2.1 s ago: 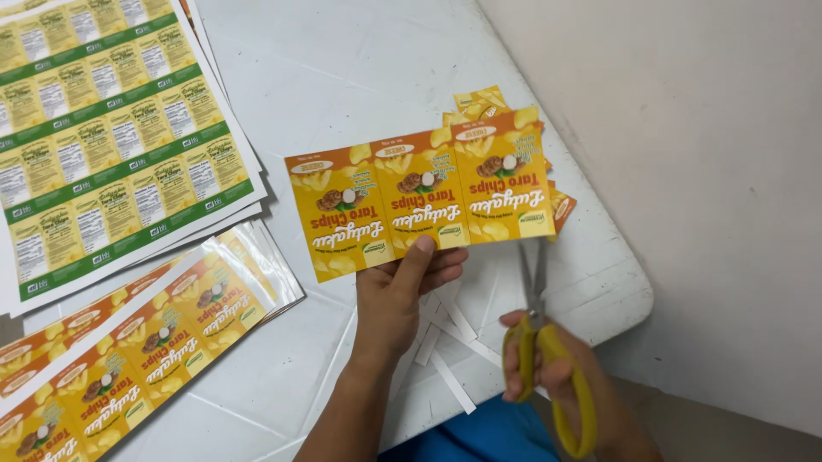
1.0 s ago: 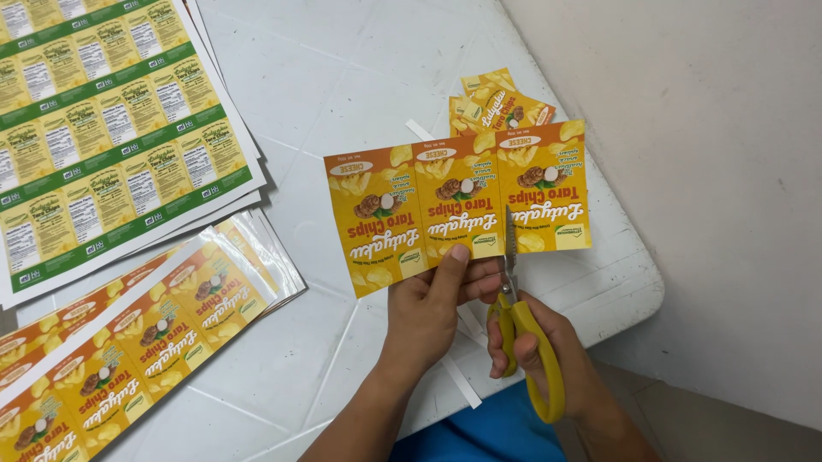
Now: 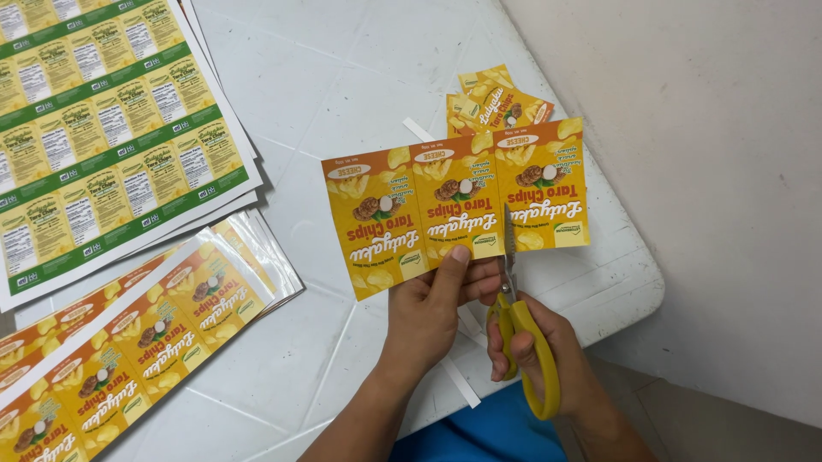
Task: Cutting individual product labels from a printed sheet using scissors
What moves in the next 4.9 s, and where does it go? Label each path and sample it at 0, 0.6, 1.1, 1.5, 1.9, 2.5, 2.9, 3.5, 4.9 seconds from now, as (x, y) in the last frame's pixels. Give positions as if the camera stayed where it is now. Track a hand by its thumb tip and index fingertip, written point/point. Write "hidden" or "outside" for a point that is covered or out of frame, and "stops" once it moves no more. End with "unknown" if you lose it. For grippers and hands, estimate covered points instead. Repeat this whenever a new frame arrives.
yellow-handled scissors: (518, 312) (516, 311) (515, 309) (517, 309) (529, 305) (533, 305) (532, 304) (537, 300) (544, 287)
short strip of yellow taro chips labels: (457, 201) (456, 202) (456, 202) (457, 201) (480, 212) (483, 216) (482, 216) (491, 220) (493, 226)
left hand: (463, 249)/(477, 246) (463, 249)/(478, 246) (463, 249)/(477, 244) (464, 250)/(477, 244) (470, 252)/(481, 251) (476, 256)/(484, 254) (474, 256)/(487, 256) (478, 259)/(491, 262) (484, 264)/(499, 272)
right hand: (521, 340)/(485, 323) (516, 338)/(493, 335) (508, 337)/(486, 316) (508, 340)/(487, 323) (532, 332)/(500, 325) (531, 331)/(506, 331) (530, 332)/(503, 322) (539, 331)/(503, 313) (547, 312)/(503, 297)

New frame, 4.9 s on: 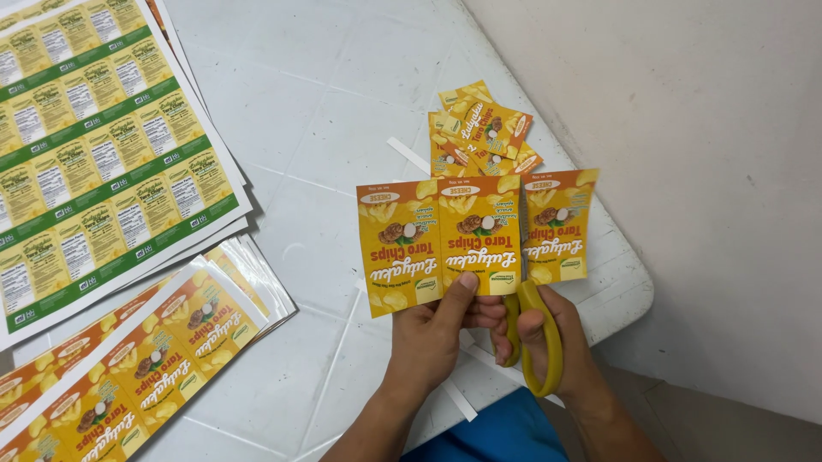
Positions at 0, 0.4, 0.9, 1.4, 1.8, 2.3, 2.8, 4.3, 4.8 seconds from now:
yellow-handled scissors: (529, 295) (526, 291) (509, 272) (516, 292) (553, 251) (550, 212) (545, 219) (512, 348) (512, 344)
short strip of yellow taro chips labels: (478, 237) (472, 240) (425, 234) (359, 216) (456, 237) (368, 220) stops
single yellow taro chips label: hidden hidden (530, 214) (530, 214) (530, 214) (510, 218) (497, 230) (405, 252) (409, 260)
left hand: (470, 276)/(487, 283) (469, 274)/(487, 283) (455, 260)/(473, 279) (399, 234)/(400, 241) (475, 269)/(469, 269) (387, 226)/(423, 250) (482, 264)/(461, 231) (434, 244)/(442, 234) (441, 250)/(448, 244)
right hand: (531, 321)/(491, 308) (524, 316)/(494, 302) (494, 272)/(488, 307) (485, 318)/(491, 281) (506, 277)/(522, 249) (521, 240)/(569, 212) (512, 251)/(553, 211) (522, 379)/(477, 337) (519, 377)/(478, 333)

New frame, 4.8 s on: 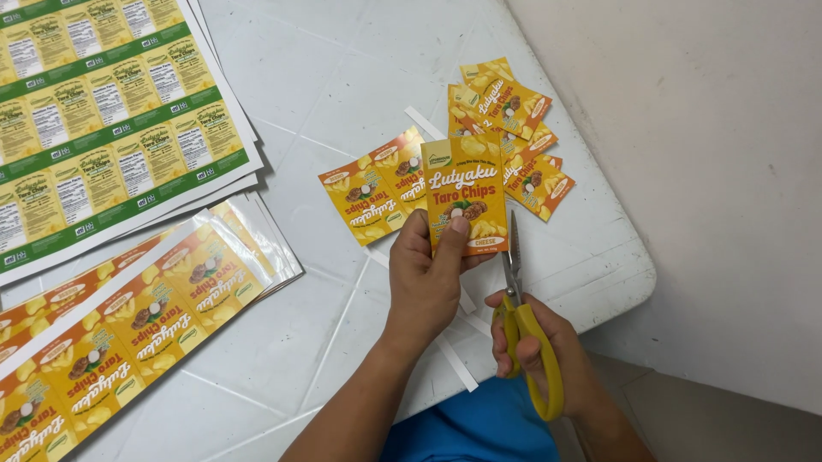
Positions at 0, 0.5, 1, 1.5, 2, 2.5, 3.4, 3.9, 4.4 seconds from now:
yellow-handled scissors: (521, 316) (520, 316) (521, 316) (520, 316) (520, 315) (527, 310) (529, 302) (531, 299) (534, 294)
single yellow taro chips label: (465, 195) (468, 197) (472, 198) (474, 198) (476, 198) (494, 205) (500, 210) (504, 215) (508, 216)
left hand: (460, 217)/(466, 213) (462, 219)/(466, 219) (463, 222)/(467, 216) (465, 222)/(469, 219) (466, 222)/(470, 217) (476, 229)/(481, 225) (482, 236)/(482, 237) (485, 239)/(484, 243) (489, 242)/(488, 242)
right hand: (530, 345)/(486, 307) (526, 344)/(485, 305) (524, 345)/(485, 306) (520, 346)/(487, 308) (507, 341)/(488, 310) (526, 339)/(491, 302) (528, 329)/(495, 298) (530, 326)/(496, 296) (523, 322)/(500, 292)

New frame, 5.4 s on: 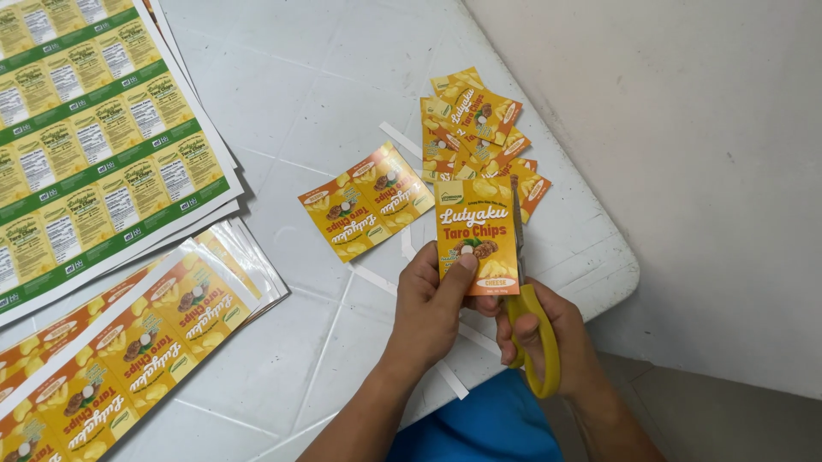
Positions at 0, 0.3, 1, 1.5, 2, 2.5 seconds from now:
yellow-handled scissors: (527, 295) (527, 290) (523, 288) (526, 286) (554, 271) (600, 250)
single yellow taro chips label: (477, 237) (480, 238) (478, 238) (481, 239) (480, 238) (470, 199)
left hand: (471, 253)/(480, 251) (474, 256)/(481, 249) (473, 256)/(480, 249) (474, 257)/(482, 252) (476, 254)/(480, 253) (475, 216)/(455, 217)
right hand: (526, 323)/(492, 306) (522, 319)/(494, 300) (519, 321)/(490, 291) (519, 310)/(488, 285) (540, 286)/(522, 267) (592, 254)/(568, 242)

